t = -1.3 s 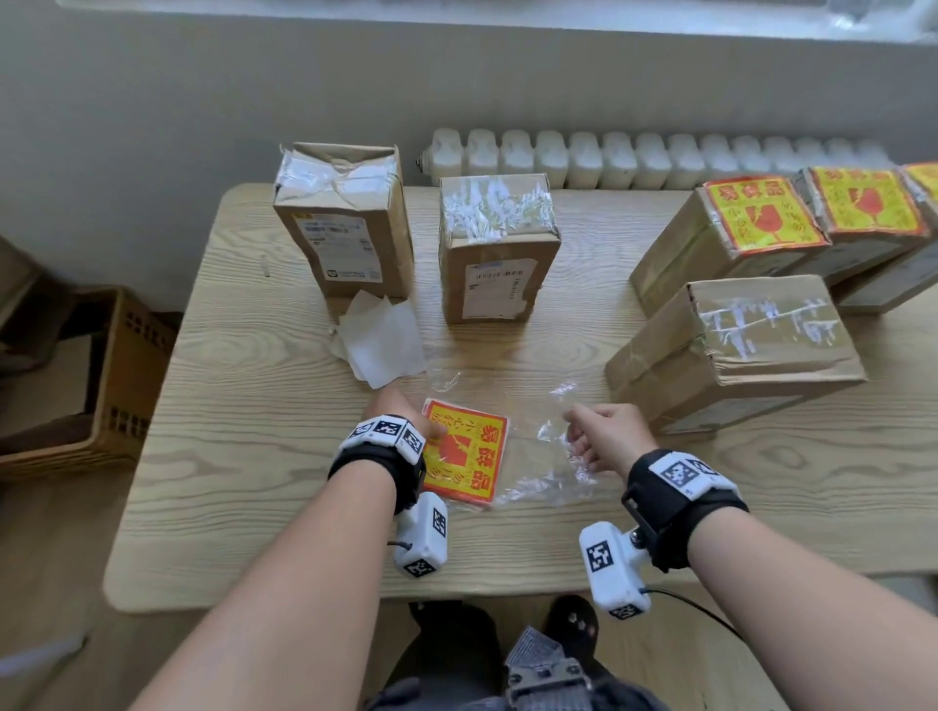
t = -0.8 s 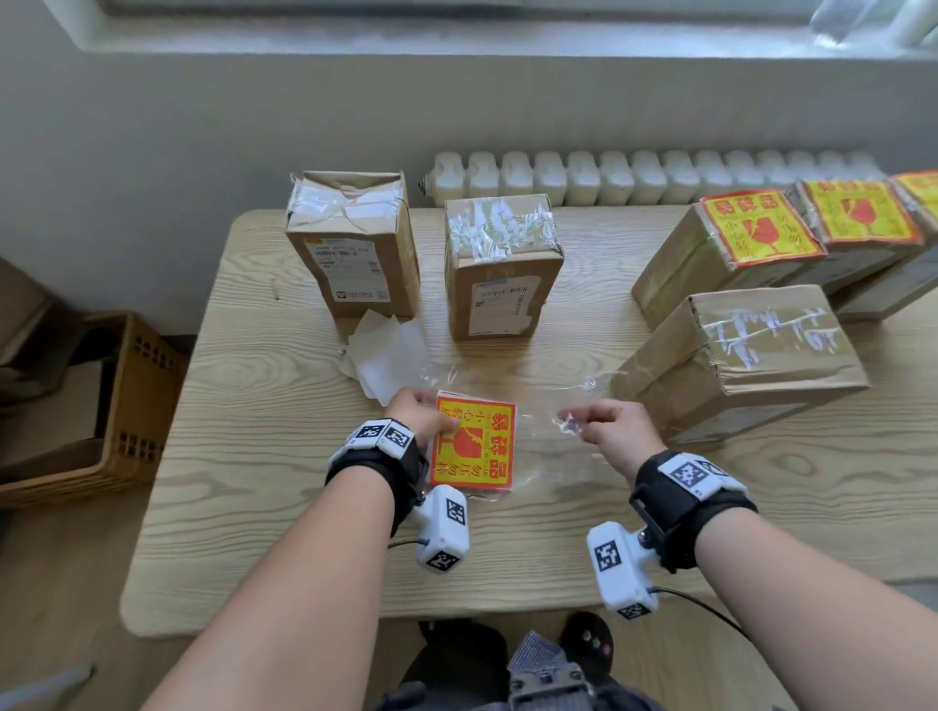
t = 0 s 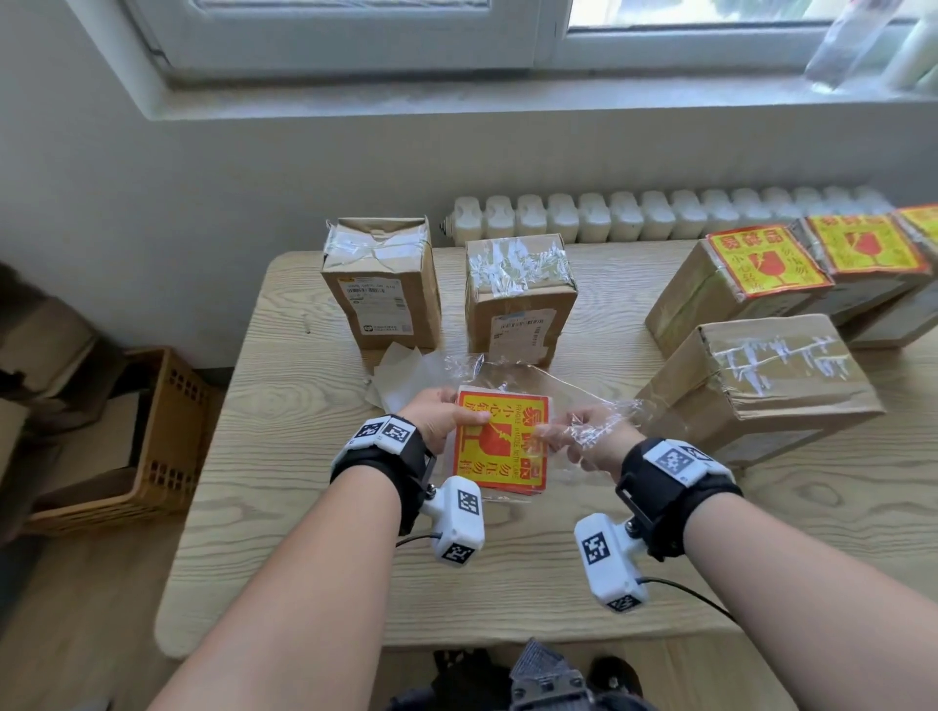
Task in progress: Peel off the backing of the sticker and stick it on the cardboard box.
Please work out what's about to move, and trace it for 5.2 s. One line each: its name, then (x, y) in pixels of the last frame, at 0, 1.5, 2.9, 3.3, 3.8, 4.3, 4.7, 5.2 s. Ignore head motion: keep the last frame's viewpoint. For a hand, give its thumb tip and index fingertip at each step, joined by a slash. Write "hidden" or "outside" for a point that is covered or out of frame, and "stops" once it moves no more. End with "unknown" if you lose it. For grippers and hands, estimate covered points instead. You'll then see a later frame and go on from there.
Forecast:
clear plastic bag of fragile stickers: (513, 437) (487, 470) (505, 485) stops
yellow and red fragile sticker: (501, 440) (558, 419) (645, 413) (622, 417) (632, 411) (607, 382) (632, 311) (573, 332)
white sticker backing sheet: hidden hidden hidden hidden (592, 371) (605, 378) (623, 313) (477, 351)
left hand: (485, 422)/(487, 411) (426, 424)/(415, 418) (584, 348)/(595, 357) (577, 346)/(584, 356) (569, 340)/(578, 348) (582, 346)/(579, 330) (566, 343)/(560, 325) (449, 368)/(449, 344)
right hand: (531, 429)/(548, 446) (570, 392)/(565, 393) (611, 348)/(594, 334) (596, 356)/(596, 344) (596, 335)/(581, 335) (589, 341)/(591, 340) (608, 315)/(602, 296) (601, 351)/(607, 285)

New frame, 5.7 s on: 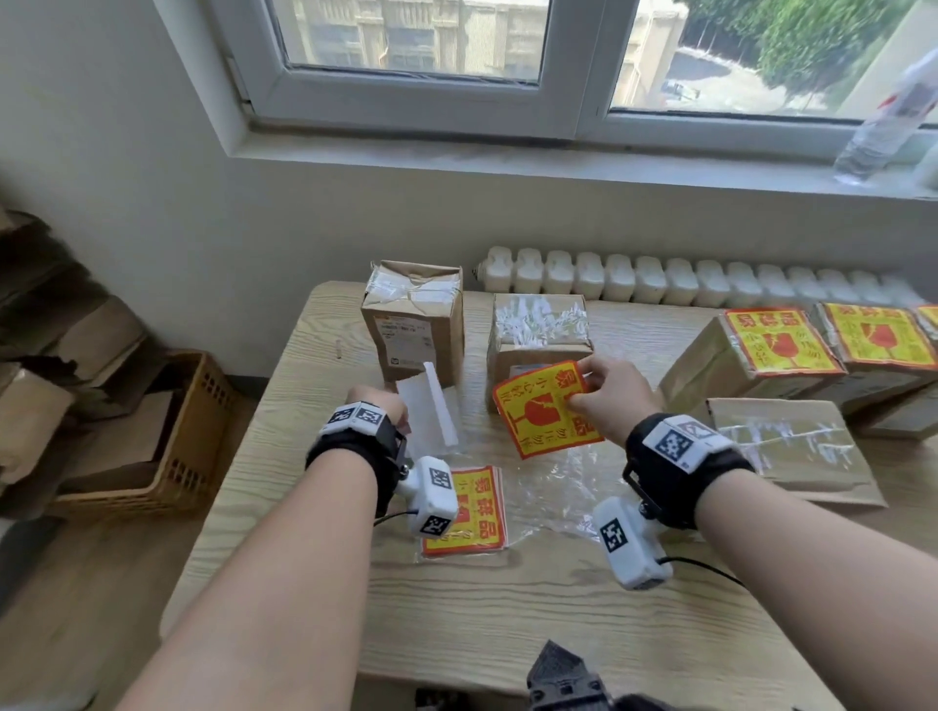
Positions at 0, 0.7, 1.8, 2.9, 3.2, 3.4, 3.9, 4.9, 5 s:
wide cardboard box with clear tape: (777, 456) (777, 456) (777, 456) (777, 456) (777, 456) (767, 491) (749, 471) (675, 365) (672, 367)
yellow and red fragile sticker: (548, 409) (589, 403) (801, 431) (787, 442) (775, 438) (786, 438) (764, 417) (684, 324) (680, 326)
left hand: (404, 415)/(404, 410) (551, 367)/(544, 365) (758, 442)/(761, 425) (777, 459)/(752, 393) (779, 474)/(739, 388) (757, 468)/(697, 385) (730, 433)/(709, 416) (654, 335)/(619, 320) (649, 336)/(611, 318)
right hand: (568, 396)/(563, 379) (614, 382)/(597, 333) (830, 443)/(827, 418) (815, 445)/(811, 395) (792, 462)/(794, 387) (816, 462)/(821, 389) (808, 435)/(806, 416) (724, 367)/(730, 322) (722, 366)/(727, 324)

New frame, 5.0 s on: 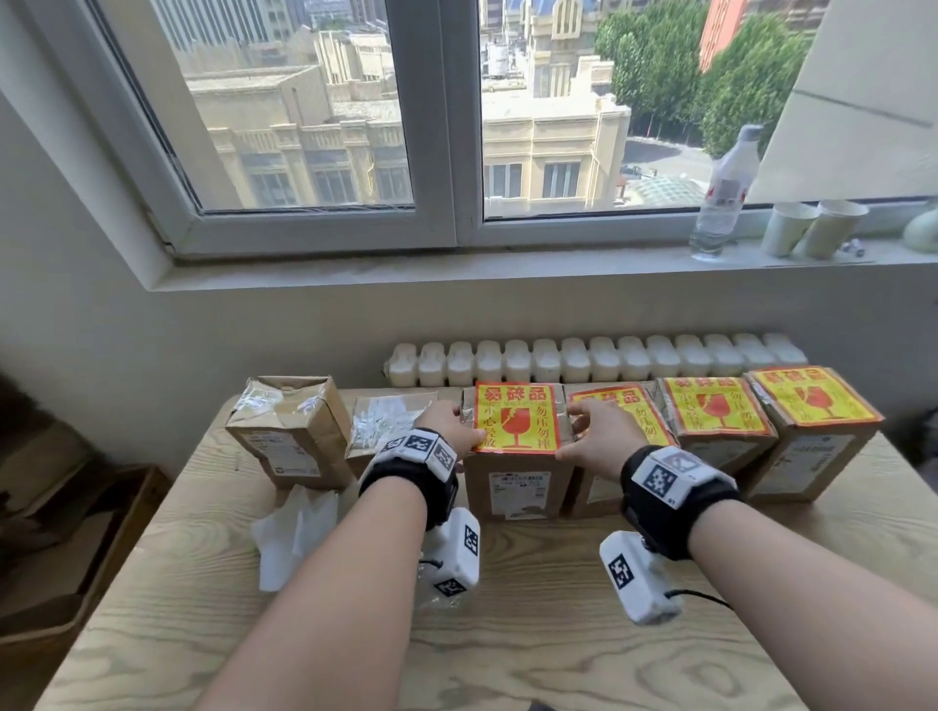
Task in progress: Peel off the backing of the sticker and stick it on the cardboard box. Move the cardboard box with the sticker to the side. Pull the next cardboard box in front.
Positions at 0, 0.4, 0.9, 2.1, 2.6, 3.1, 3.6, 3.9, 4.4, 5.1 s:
small cardboard box with crinkled tape: (384, 428) (384, 428) (384, 428) (420, 450) (378, 407) (466, 519) (624, 574) (635, 600) (603, 592) (603, 592)
left hand: (487, 429)/(462, 413) (475, 417)/(465, 408) (395, 481)/(392, 466) (366, 435)/(357, 427) (277, 356)/(302, 384) (390, 460)/(375, 506) (579, 539)/(560, 541) (603, 578)/(580, 563) (496, 538)/(495, 534) (271, 573)/(268, 579)
right hand: (553, 453)/(563, 409) (557, 434)/(563, 403) (518, 475)/(509, 460) (405, 466)/(437, 418) (389, 379)/(416, 366) (512, 430)/(513, 463) (687, 521)/(691, 538) (696, 557)/(694, 552) (616, 503)/(606, 491) (451, 539)/(432, 543)

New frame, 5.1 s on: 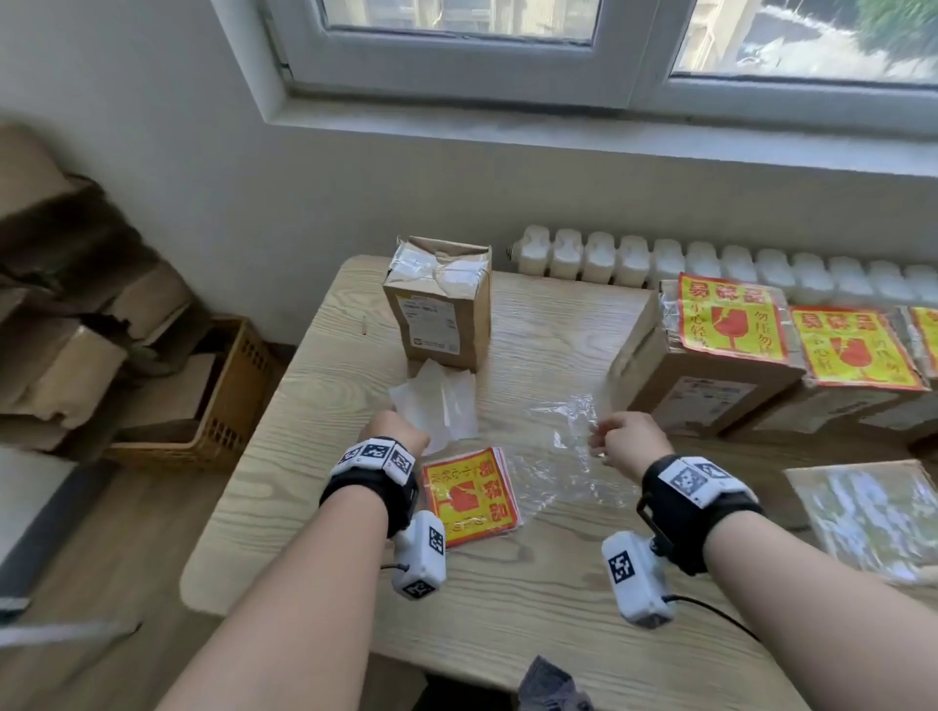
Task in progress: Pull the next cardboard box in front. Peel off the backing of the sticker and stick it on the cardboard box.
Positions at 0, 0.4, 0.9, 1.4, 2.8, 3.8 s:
clear plastic bag of fragile stickers: (487, 490) (491, 499) (506, 492) (506, 476) (496, 458) (501, 473)
yellow and red fragile sticker: (469, 495) (482, 503) (501, 496) (498, 477) (509, 448) (618, 445)
left hand: (420, 440)/(417, 445) (466, 492)/(438, 471) (484, 477)/(480, 475) (471, 450)/(478, 447) (475, 429)/(477, 431) (458, 409)/(440, 400)
right hand: (609, 441)/(588, 441) (538, 495)/(531, 488) (524, 490)/(542, 482) (553, 470)/(543, 463) (536, 449)/(548, 444) (626, 413)/(625, 411)

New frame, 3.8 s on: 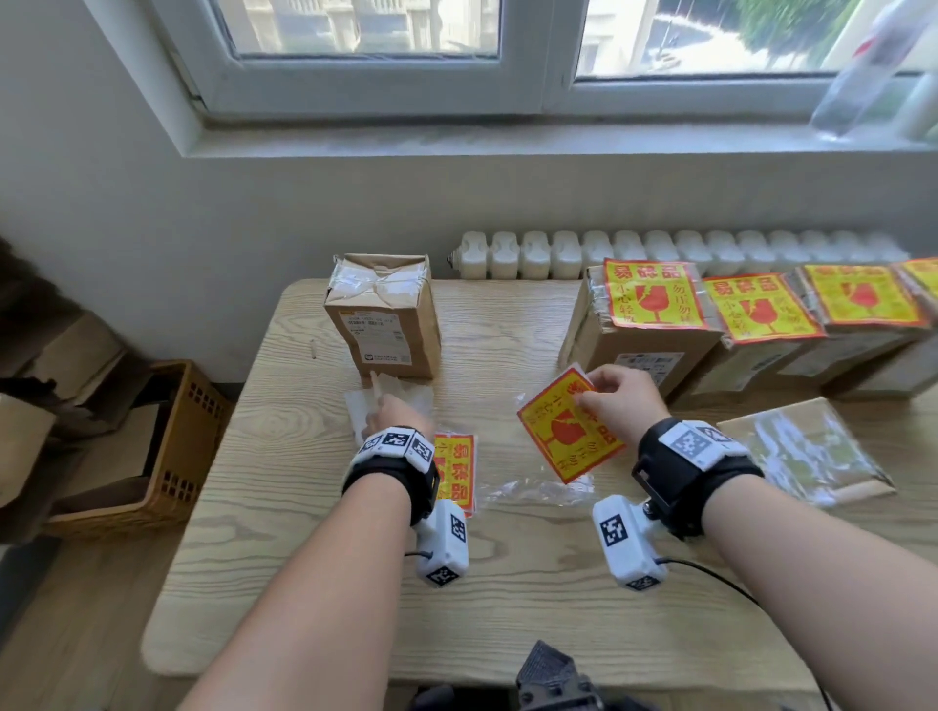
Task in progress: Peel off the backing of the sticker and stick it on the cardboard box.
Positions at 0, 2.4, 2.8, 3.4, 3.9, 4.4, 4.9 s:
yellow and red fragile sticker: (570, 425) (530, 380) (554, 387) (710, 357) (848, 434) (841, 453) (832, 455)
white sticker backing sheet: hidden (436, 400) (423, 404) (403, 410) stops
left hand: (417, 417)/(398, 411) (402, 396)/(398, 390) (502, 363)/(493, 357) (654, 372)/(649, 357) (791, 442)/(770, 429) (781, 462)/(764, 446) (789, 468)/(742, 452)
right hand: (574, 395)/(572, 393) (549, 360)/(528, 333) (569, 362)/(565, 316) (723, 362)/(741, 335) (838, 429)/(866, 423) (835, 456)/(852, 441) (828, 472)/(840, 440)

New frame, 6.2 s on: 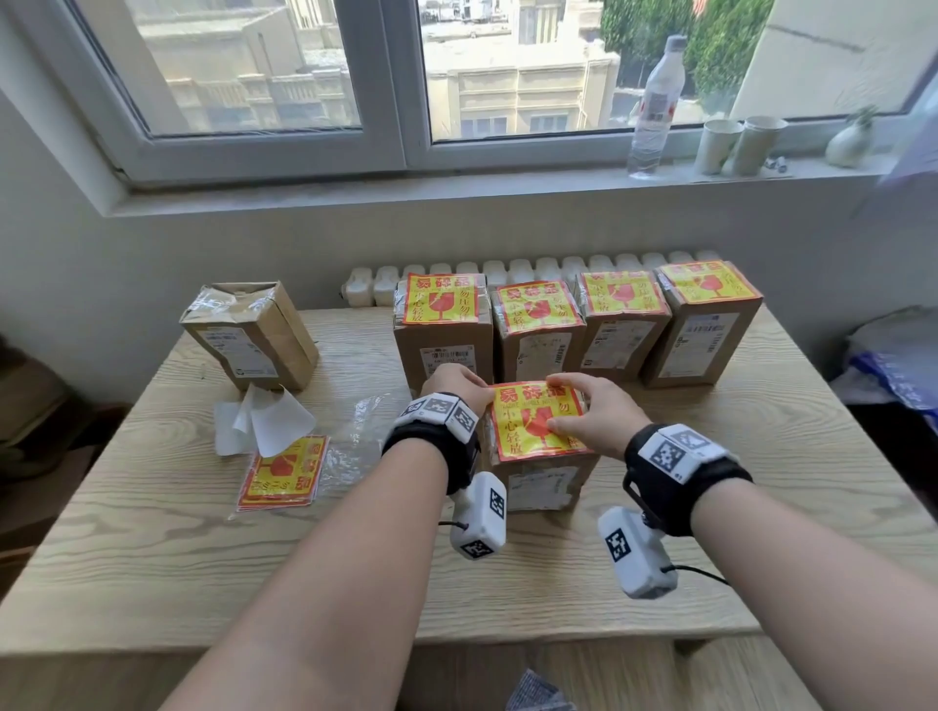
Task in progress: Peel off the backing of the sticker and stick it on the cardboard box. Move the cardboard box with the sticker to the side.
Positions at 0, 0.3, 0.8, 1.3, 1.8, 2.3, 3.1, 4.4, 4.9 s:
small cardboard box with crinkled tape: (539, 456) (539, 456) (537, 455) (504, 437) (349, 364) (289, 300) (353, 350) (362, 341) (362, 341)
tall cardboard box with white tape: (251, 336) (251, 336) (251, 336) (251, 336) (251, 336) (251, 336) (251, 336) (242, 321) (180, 311)
yellow and red fragile sticker: (536, 419) (539, 420) (535, 420) (505, 386) (347, 294) (283, 264) (350, 327) (353, 315) (353, 315)
left hand: (492, 389)/(492, 385) (507, 390)/(510, 388) (501, 397)/(503, 383) (459, 368)/(445, 381) (297, 273)/(289, 302) (250, 256)/(243, 257) (327, 317)/(328, 318) (195, 306)/(206, 315) (56, 229)/(90, 267)
right hand: (544, 423)/(545, 376) (548, 425)/(544, 376) (564, 395)/(573, 387) (531, 361)/(541, 393) (382, 267)/(407, 307) (317, 249)/(335, 263) (371, 319)/(371, 309) (245, 328)/(245, 314) (201, 246)/(212, 282)

